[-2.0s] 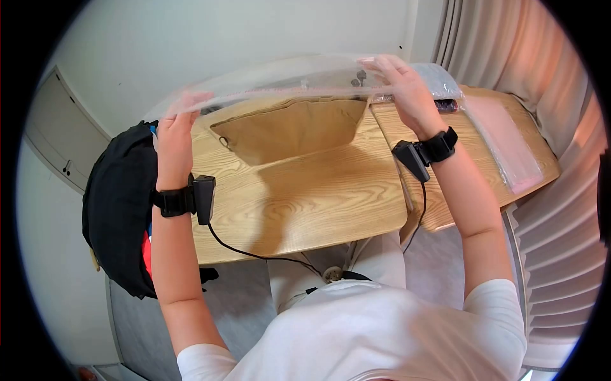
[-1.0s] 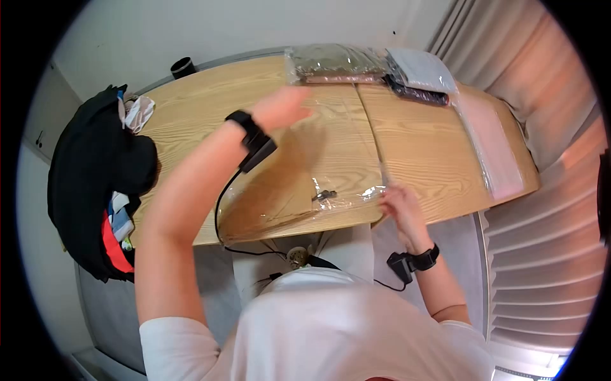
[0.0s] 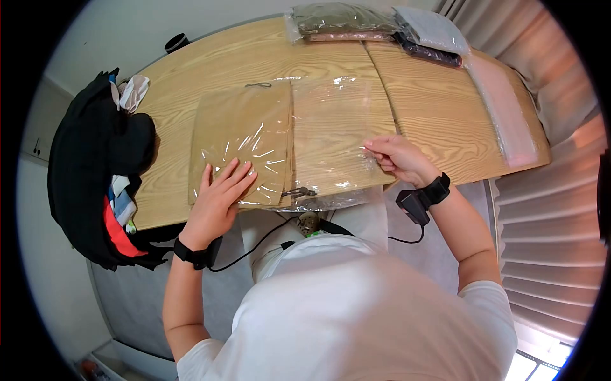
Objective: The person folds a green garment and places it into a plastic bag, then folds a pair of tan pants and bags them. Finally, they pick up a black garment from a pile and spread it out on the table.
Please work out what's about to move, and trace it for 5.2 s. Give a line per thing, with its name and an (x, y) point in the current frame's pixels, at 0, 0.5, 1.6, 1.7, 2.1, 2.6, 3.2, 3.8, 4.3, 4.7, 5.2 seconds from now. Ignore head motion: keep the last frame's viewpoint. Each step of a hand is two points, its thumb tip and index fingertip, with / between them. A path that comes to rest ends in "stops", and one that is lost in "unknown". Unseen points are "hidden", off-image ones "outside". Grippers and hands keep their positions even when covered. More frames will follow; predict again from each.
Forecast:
tan pants in a clear plastic bag: (256, 141) (247, 148) (237, 149) (236, 149) (235, 148) stops
left hand: (229, 200)/(254, 171) (244, 210)/(247, 171) (261, 214)/(255, 180) (261, 214)/(255, 179) (258, 210)/(248, 180) (253, 210)/(245, 184) unknown
right hand: (369, 140)/(366, 149) (346, 148)/(321, 152) (296, 191)/(293, 178) (292, 188)/(289, 176) (282, 167)/(276, 159) (279, 171)/(278, 162) (293, 185)/(288, 178) (278, 167)/(268, 151) (279, 167)/(271, 160) (274, 172)/(266, 162) (270, 163)/(271, 155)

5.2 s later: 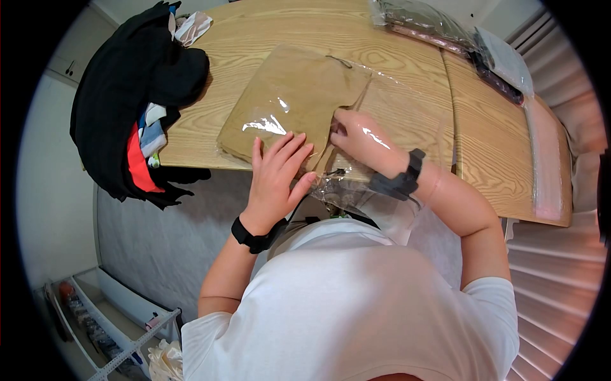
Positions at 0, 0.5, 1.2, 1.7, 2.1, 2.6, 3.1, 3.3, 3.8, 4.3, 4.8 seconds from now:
tan pants in a clear plastic bag: (298, 105) (297, 105) (298, 105) (300, 109) (312, 114) (350, 125) (353, 129) (362, 129) (406, 91) (385, 84) (387, 9)
right hand: (333, 135)/(335, 127) (335, 159)/(334, 149) (336, 141)/(328, 111) (377, 163)/(358, 139) (471, 191)/(463, 189) (418, 171)/(404, 171) (416, 170)/(402, 167) (419, 171)/(404, 171) (508, 115)/(488, 110) (526, 46)/(500, 38) (490, 43)/(469, 36)

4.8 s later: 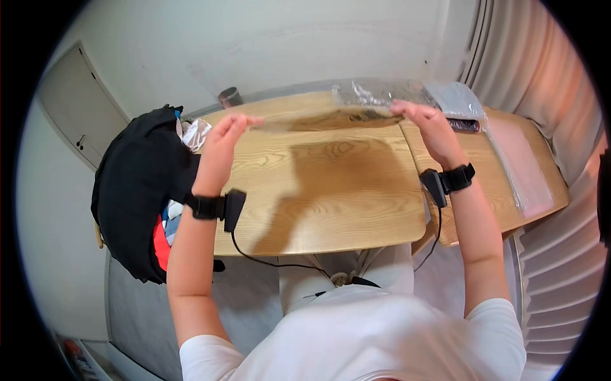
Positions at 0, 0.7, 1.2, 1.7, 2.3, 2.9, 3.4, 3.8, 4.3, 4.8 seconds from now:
tan pants in a clear plastic bag: (329, 120) (346, 199) (345, 202) (339, 194) (338, 199) (337, 197) (336, 196) (338, 194) (340, 191) (342, 188)
left hand: (243, 118)/(256, 123) (283, 224)/(290, 237) (289, 222)/(292, 239) (286, 224)/(290, 237) (332, 228)/(331, 195) unknown
right hand: (407, 109)/(394, 110) (405, 212)/(399, 220) (409, 205)/(406, 218) (340, 223)/(337, 200) (351, 213)/(347, 191) unknown

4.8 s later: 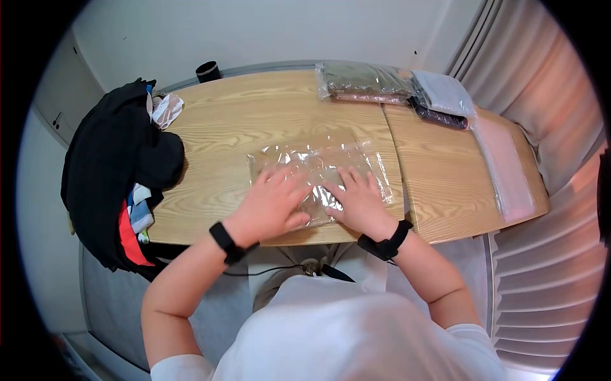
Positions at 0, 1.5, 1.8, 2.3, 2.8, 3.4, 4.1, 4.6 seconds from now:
tan pants in a clear plastic bag: (318, 176) (289, 175) (288, 165) (309, 194) stops
left hand: (304, 218)/(309, 182) (224, 186)/(226, 170) (224, 182)/(224, 179) (252, 174)/(243, 174) (299, 219)/(306, 181) (302, 219)/(308, 184) (301, 218)/(308, 183) (243, 197)/(233, 189)
right hand: (331, 210)/(327, 181) (367, 159)/(365, 155) (373, 146)/(370, 147) (372, 152)/(372, 151) (335, 203)/(318, 178) unknown

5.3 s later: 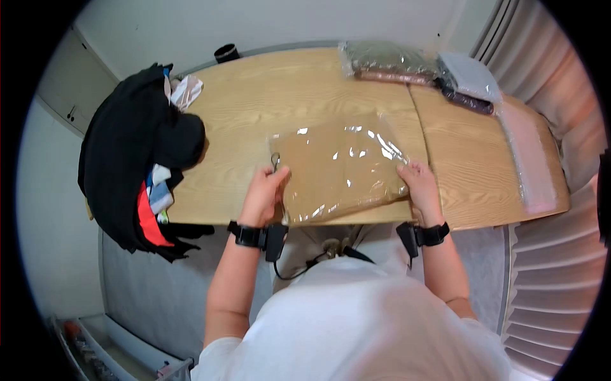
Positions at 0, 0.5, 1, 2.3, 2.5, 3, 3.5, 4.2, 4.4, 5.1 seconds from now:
tan pants in a clear plastic bag: (339, 170) (340, 161) (334, 158) (392, 54) stops
black long-sleeved shirt: (122, 152) (122, 152) (122, 152) (122, 152) (122, 152) (122, 152) (131, 151) (156, 167) (223, 192) (309, 175)
left hand: (287, 168)/(284, 170) (288, 161)/(301, 162) (288, 179)/(296, 174) (281, 186)/(288, 191) (280, 186)/(287, 192) (220, 175)/(221, 169) (192, 156)/(187, 149) (295, 184)/(299, 186) (345, 221)/(346, 221) (225, 196)/(212, 175)
right hand: (399, 164)/(401, 167) (405, 168)/(386, 164) (374, 160)/(361, 151) (407, 61)/(405, 64) (404, 61)/(401, 67) (307, 153)/(305, 150) (353, 177)/(350, 171) (352, 160)/(327, 174) (353, 185)/(337, 187) (450, 182)/(445, 167)

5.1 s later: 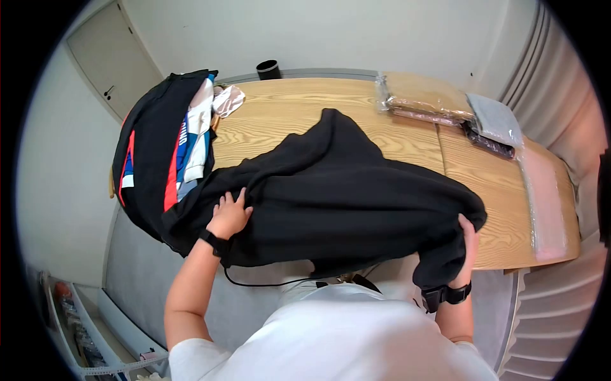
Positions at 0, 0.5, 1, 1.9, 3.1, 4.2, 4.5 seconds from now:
black long-sleeved shirt: (334, 200) (385, 195) (362, 193) (354, 198) (363, 195) (357, 190) (366, 189)
left hand: (252, 206)/(243, 185) (344, 155)/(351, 133) (268, 163)/(271, 143) (267, 195)/(268, 160) (264, 184)/(266, 154) (267, 116)/(265, 115) (290, 114)/(285, 98)
right hand: (461, 222)/(459, 207) (454, 283)/(461, 262) (467, 166)/(474, 161) (428, 190)/(434, 186) (457, 167)/(457, 164) (420, 127)/(421, 124) (408, 139)/(421, 117)

